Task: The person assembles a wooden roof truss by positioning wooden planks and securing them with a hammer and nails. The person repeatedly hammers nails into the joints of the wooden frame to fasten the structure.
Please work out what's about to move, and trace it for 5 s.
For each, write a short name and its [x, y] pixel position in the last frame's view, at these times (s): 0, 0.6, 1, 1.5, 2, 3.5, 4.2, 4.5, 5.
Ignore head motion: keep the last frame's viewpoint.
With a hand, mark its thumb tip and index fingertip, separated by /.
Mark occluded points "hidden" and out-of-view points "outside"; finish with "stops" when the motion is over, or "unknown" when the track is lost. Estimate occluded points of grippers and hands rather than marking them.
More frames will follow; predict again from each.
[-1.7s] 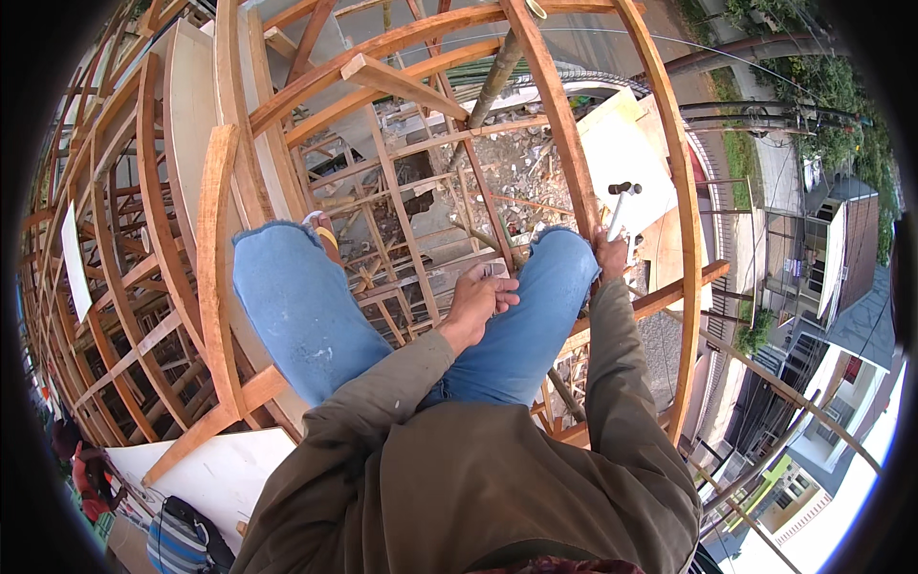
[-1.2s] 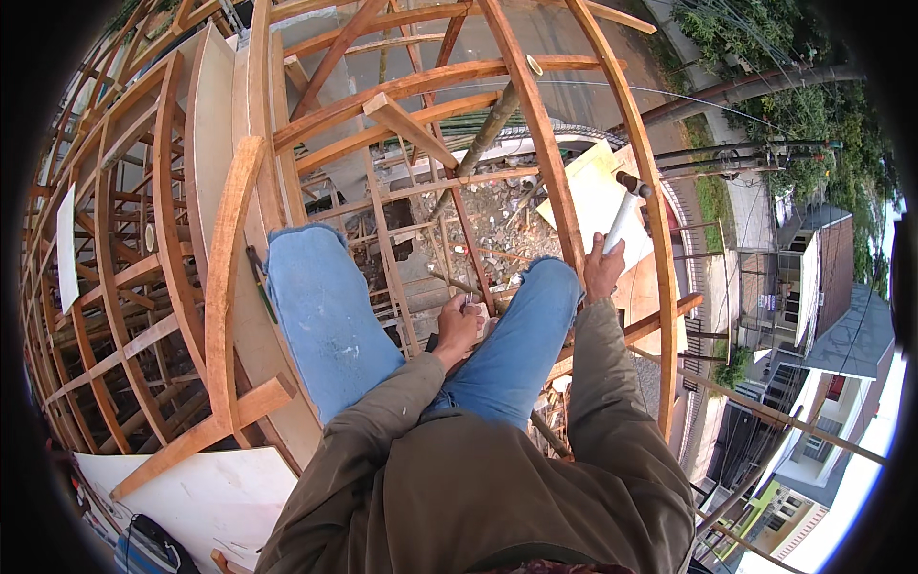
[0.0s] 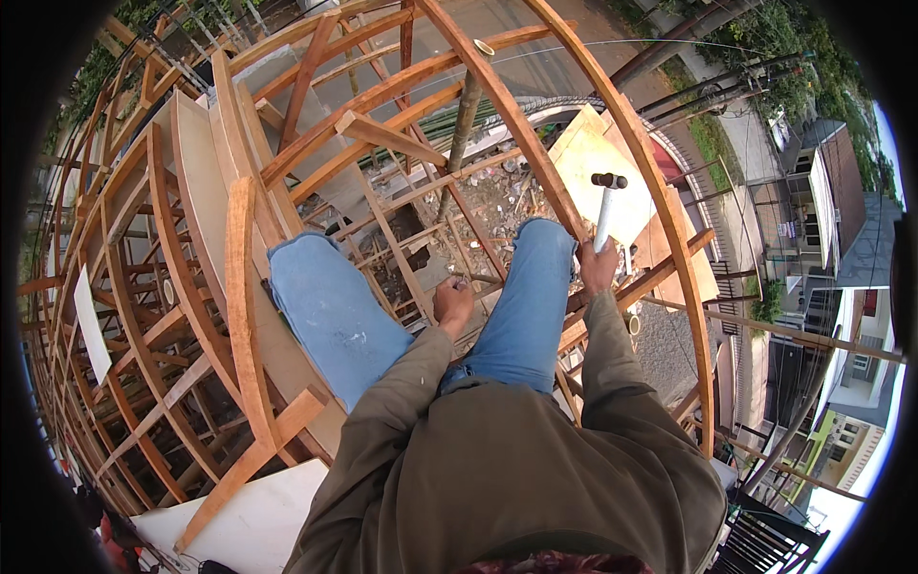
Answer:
hammer with white handle: [604, 212] [602, 255] [603, 257] [621, 245] [603, 234] [602, 237] [594, 159] [596, 189] [602, 214]
small metal nails: [458, 284] [478, 273] [469, 279] [471, 265] [524, 137] [540, 116] [533, 113] [536, 114] [539, 134]
left hand: [463, 281]/[463, 283] [483, 274]/[479, 278] [477, 277]/[474, 277] [483, 259]/[483, 261] [533, 140]/[532, 138] [542, 120]/[533, 124] [539, 115]/[530, 120] [538, 116]/[530, 121] [545, 134]/[536, 137]
right hand: [585, 241]/[590, 241] [589, 277]/[595, 281] [593, 283]/[594, 277] [603, 261]/[609, 268] [589, 248]/[593, 252] [590, 251]/[593, 257] [585, 174]/[588, 165] [591, 207]/[601, 191] [585, 229]/[613, 222]

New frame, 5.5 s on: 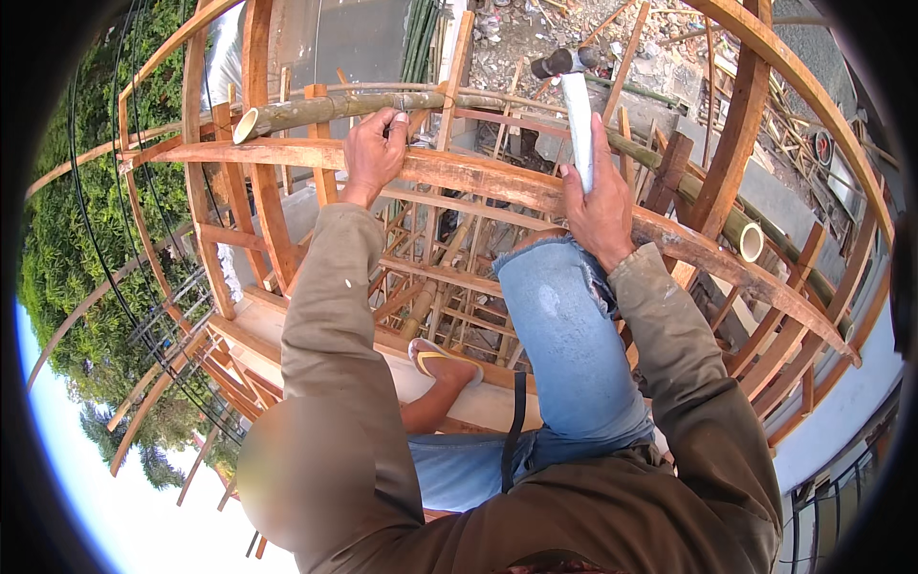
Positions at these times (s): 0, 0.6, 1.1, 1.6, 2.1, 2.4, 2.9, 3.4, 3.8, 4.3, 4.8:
hammer with white handle: [578, 118] [495, 74] [484, 36] [468, 66] [480, 49] [501, 48] [463, 73] [467, 55] outside [473, 89] [474, 74]
small metal nails: [397, 116] [401, 118] [405, 119] [407, 120] [389, 112] [299, 193] hidden hidden hidden hidden hidden
left hand: [403, 116]/[402, 122] [407, 117]/[404, 120] [412, 118]/[407, 121] [411, 119]/[408, 123] [396, 112]/[394, 118] [314, 137]/[311, 158] [323, 131]/[337, 142] stops
right hand: [569, 171]/[601, 116] [506, 110]/[508, 64] [479, 62]/[475, 20] [477, 68]/[469, 25] [493, 81]/[490, 34] [511, 92]/[512, 41] [479, 95]/[471, 53] [483, 84]/[481, 44] outside [498, 81]/[495, 54] [492, 87]/[508, 103]

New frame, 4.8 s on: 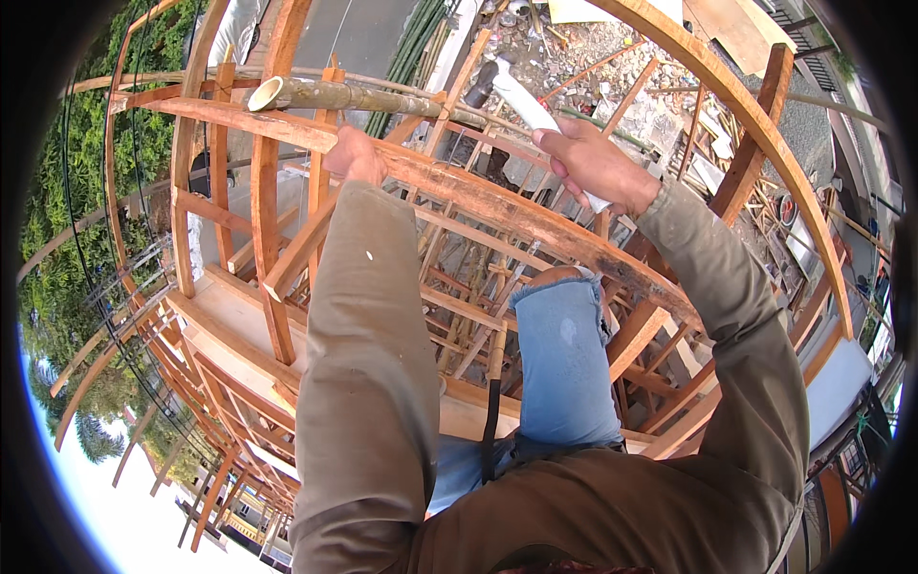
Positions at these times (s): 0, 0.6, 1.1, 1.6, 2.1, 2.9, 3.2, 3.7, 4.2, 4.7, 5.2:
hammer with white handle: [532, 115] [524, 139] [712, 30] [540, 105] [551, 99] [537, 106] [544, 90] [704, 37] [521, 136] [545, 138] [602, 174]
left hand: [345, 128]/[353, 137] [345, 129]/[352, 137] [347, 130]/[356, 140] [346, 127]/[353, 138] [348, 126]/[355, 139] [347, 127]/[354, 136] [346, 129]/[354, 140] [345, 130]/[354, 141] [346, 128]/[354, 138] [349, 127]/[355, 141] [360, 113]/[365, 123]
right hand: [549, 133]/[552, 149] [584, 86]/[583, 107] outside/[655, 0] [564, 99]/[566, 126] [553, 134]/[556, 150] [562, 111]/[565, 130] [571, 88]/[566, 106] outside [545, 143]/[555, 160] [559, 166]/[563, 176] [601, 187]/[597, 196]

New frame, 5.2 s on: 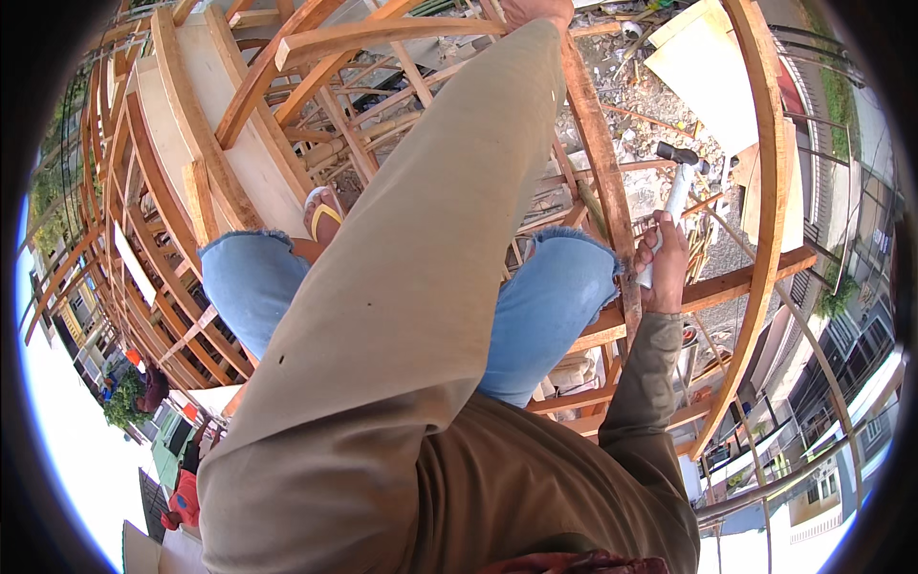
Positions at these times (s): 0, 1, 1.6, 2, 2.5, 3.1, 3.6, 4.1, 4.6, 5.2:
hammer with white handle: [673, 205] [702, 140] [706, 143] [658, 190] [671, 187] [682, 171] [690, 169] [677, 176] [660, 174] [652, 170]
short wooden plank: [204, 230] [204, 230] [204, 230] [204, 230] [204, 230] [194, 296] [202, 333] [155, 251] [369, 207] [407, 194]
left hand: outside outside/[522, 2] outside outside outside/[505, 2] [226, 238]/[206, 247] [233, 277]/[214, 276] [254, 142]/[248, 89] [367, 179]/[377, 149] [365, 175]/[366, 154]
right hand: [667, 212]/[652, 214] [678, 164]/[666, 169] [676, 164]/[666, 170] [631, 206]/[638, 211] [637, 199]/[651, 203] [653, 177]/[663, 186] [665, 173]/[667, 182] [649, 184]/[660, 192] [625, 186]/[642, 193] [616, 185]/[630, 193]

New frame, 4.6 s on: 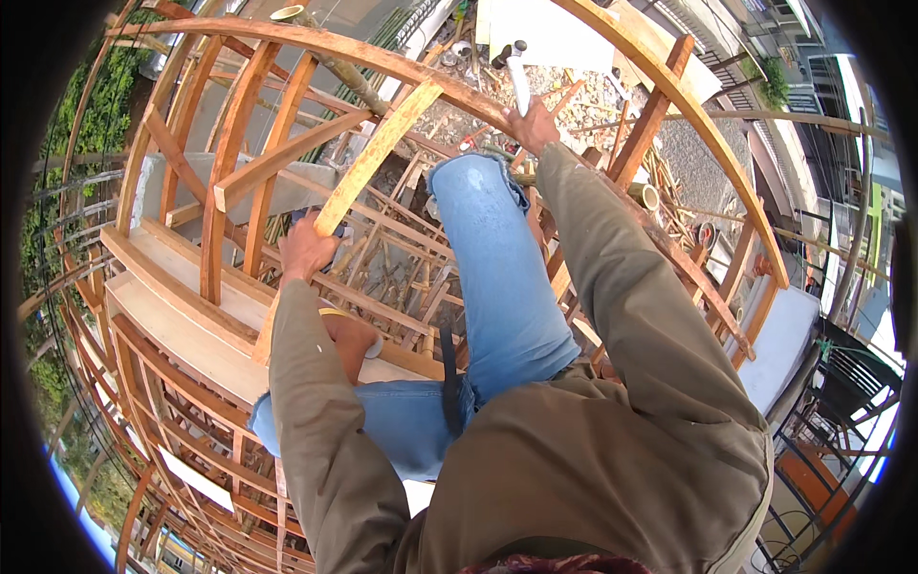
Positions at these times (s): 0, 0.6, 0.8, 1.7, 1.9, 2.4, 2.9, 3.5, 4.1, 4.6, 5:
hammer with white handle: [519, 83] [509, 84] [507, 85] [517, 84] [517, 84] [526, 80] [505, 141] [450, 196] [427, 156] [420, 167] [311, 207]
short wooden plank: [328, 220] [350, 207] [352, 204] [338, 221] [337, 221] [340, 235] [333, 235] [331, 232] [326, 230] [325, 230] [322, 247]
left hand: [330, 239]/[325, 218] [330, 246]/[321, 234] [331, 246]/[325, 240] [342, 242]/[335, 229] [343, 238]/[336, 227] [353, 242]/[344, 229] [348, 240]/[341, 223] [345, 237]/[338, 222] [343, 236]/[334, 222] [349, 232]/[336, 222] [360, 214]/[342, 206]
right hand: [506, 110]/[524, 107] [497, 113]/[514, 112] [496, 113]/[514, 113] [505, 112]/[523, 111] [506, 114]/[524, 114] [507, 113]/[520, 117] [485, 166]/[489, 166] [436, 212]/[440, 223] [411, 160]/[415, 170] [402, 193]/[411, 193] [337, 236]/[337, 217]

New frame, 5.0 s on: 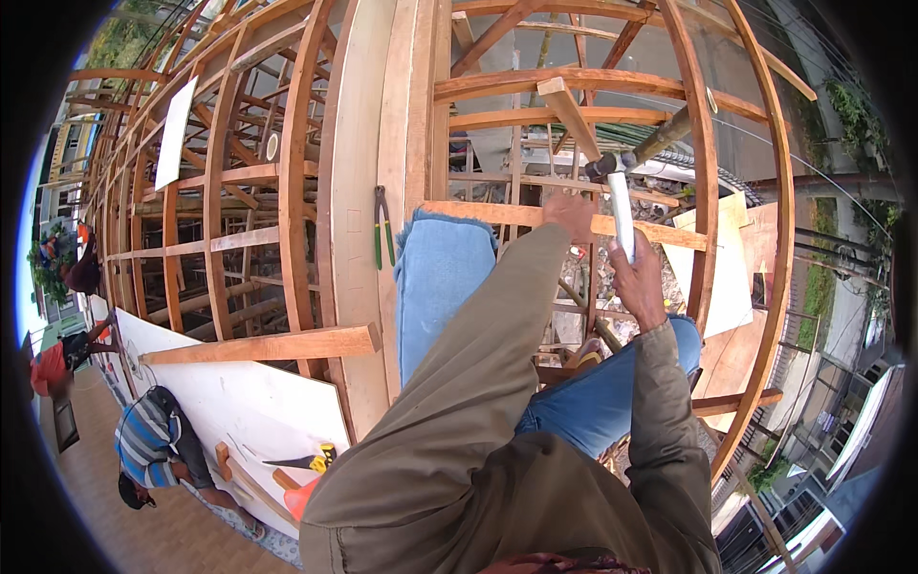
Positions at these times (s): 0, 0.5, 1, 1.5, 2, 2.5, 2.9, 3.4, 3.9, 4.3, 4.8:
hammer with white handle: [620, 210] [471, 198] [494, 181] [751, 305] [717, 269] [754, 286] [762, 290] [749, 286] [822, 351] [725, 277] [727, 280]
short wooden plank: [565, 220] [609, 232] [569, 226] [570, 218] [566, 214] [573, 215] [568, 212] stops
left hand: [591, 237]/[585, 215] [595, 249]/[591, 226] [586, 242]/[578, 220] [575, 236]/[571, 210] [572, 231]/[564, 211] [574, 232]/[568, 211] [568, 229]/[559, 207] stops
right hand: [609, 245]/[614, 234] [499, 219]/[476, 183] [520, 215]/[512, 173] [742, 311]/[746, 301] [699, 300]/[720, 283] [745, 295]/[747, 285] [768, 302]/[762, 289] [742, 291]/[738, 282] [816, 336]/[814, 333] [730, 296]/[724, 285] [741, 292]/[737, 284]

